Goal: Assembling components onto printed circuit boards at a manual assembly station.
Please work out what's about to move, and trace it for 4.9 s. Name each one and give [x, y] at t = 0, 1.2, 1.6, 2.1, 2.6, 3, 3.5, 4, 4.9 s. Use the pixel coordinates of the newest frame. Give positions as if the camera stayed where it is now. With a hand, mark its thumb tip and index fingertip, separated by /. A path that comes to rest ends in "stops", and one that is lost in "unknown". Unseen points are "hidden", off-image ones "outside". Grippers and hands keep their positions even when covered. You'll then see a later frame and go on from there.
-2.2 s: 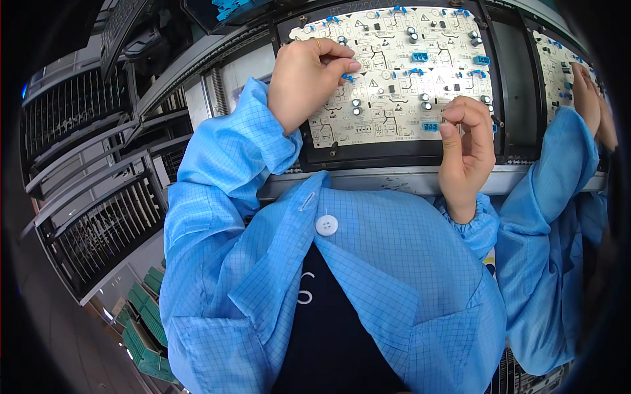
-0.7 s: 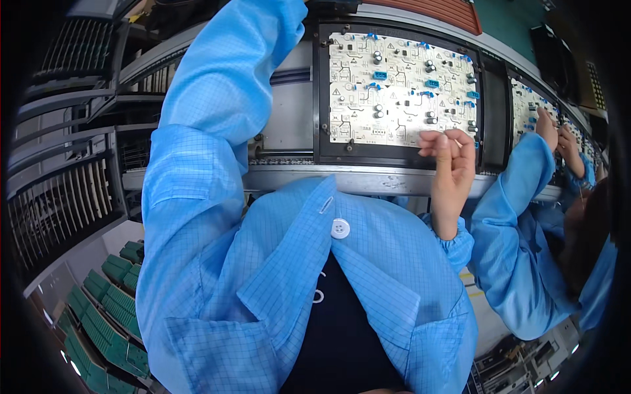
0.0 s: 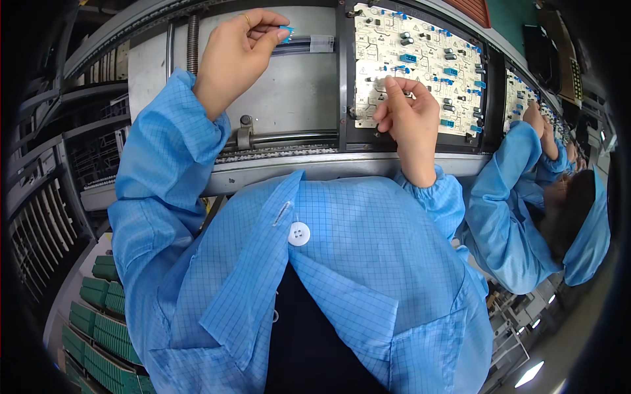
small blue connector: [286, 33] [256, 29] [253, 31] [250, 31] [250, 26] [245, 32] [245, 24] [424, 109] [437, 127]
small black component: [388, 77] [386, 81] [387, 83] [386, 84] hidden hidden hidden [517, 133] [476, 148]
left hand: [284, 33]/[285, 24] [268, 35]/[269, 25] [263, 37]/[265, 27] [258, 34]/[259, 27] [256, 29]/[257, 22] [242, 35]/[249, 25] [238, 33]/[243, 24] [395, 103]/[397, 97] [401, 123]/[404, 119]
right hand: [389, 80]/[387, 85] [386, 82]/[390, 88] [385, 86]/[390, 91] [386, 87]/[390, 91] [387, 99]/[387, 90] outside outside [516, 134]/[520, 124] [474, 149]/[478, 145]

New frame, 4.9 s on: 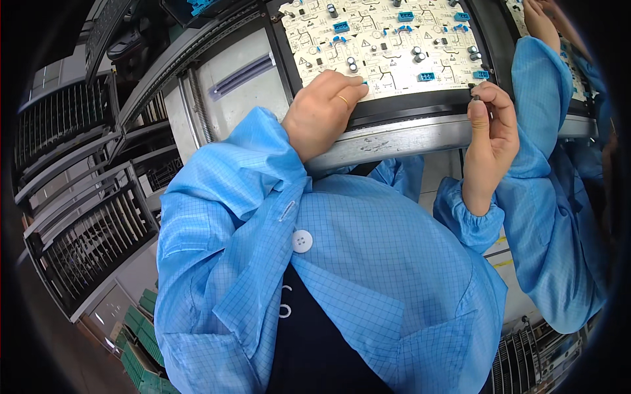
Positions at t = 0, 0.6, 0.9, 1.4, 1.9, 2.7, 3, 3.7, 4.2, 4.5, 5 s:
small black component: [476, 98] [474, 100] [466, 97] [459, 117] [404, 116] hidden hidden hidden hidden hidden hidden
populated circuit board in black carrier: [386, 44] [386, 44] [386, 44] [386, 44] [386, 37] [392, 38] [522, 26] stops
empty black carrier pallet: hidden hidden hidden hidden hidden hidden [206, 299] [249, 314] [202, 285] [251, 108] [260, 67]
left hand: [362, 97]/[364, 91] [361, 85]/[342, 88] [365, 94]/[341, 97] [275, 46]/[277, 48] [266, 69]/[278, 56] [286, 72]/[301, 61] [241, 92]/[217, 63] [262, 345]/[282, 338] [200, 312]/[221, 299] [174, 144]/[199, 159] [192, 105]/[209, 122]
right hand: [474, 101]/[477, 92] [472, 104]/[474, 95] [466, 99]/[467, 89] [457, 119]/[458, 112] [405, 119]/[403, 111] [331, 134]/[325, 130] [344, 107]/[338, 105] [234, 278]/[235, 277] [257, 191]/[257, 188] [386, 68]/[382, 68] [389, 47]/[386, 47]

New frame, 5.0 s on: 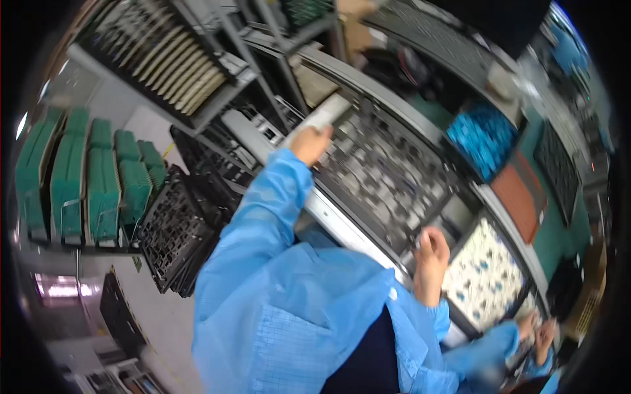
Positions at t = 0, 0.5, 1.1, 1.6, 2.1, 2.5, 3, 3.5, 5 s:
small black component: hidden hidden hidden [446, 207] [434, 222] [441, 221] [432, 225] hidden hidden
cream circuit board with capacitors: hidden outside [143, 7] [242, 47] [356, 159] [366, 174] [362, 178] [359, 163] [401, 182]
left hand: [334, 126]/[322, 140] [121, 20]/[119, 14] [126, 19]/[129, 18] [171, 88]/[179, 74] [333, 205]/[331, 199] [352, 238]/[361, 234] [320, 228]/[331, 213] [295, 216]/[310, 182] [343, 104]/[350, 104]
right hand: [426, 234]/[425, 232] [452, 236]/[449, 235] [457, 236]/[455, 230] [451, 207]/[444, 199] [439, 224]/[432, 217] [446, 223]/[438, 214] [437, 228]/[429, 219] [518, 201]/[521, 201] [462, 217]/[467, 192]

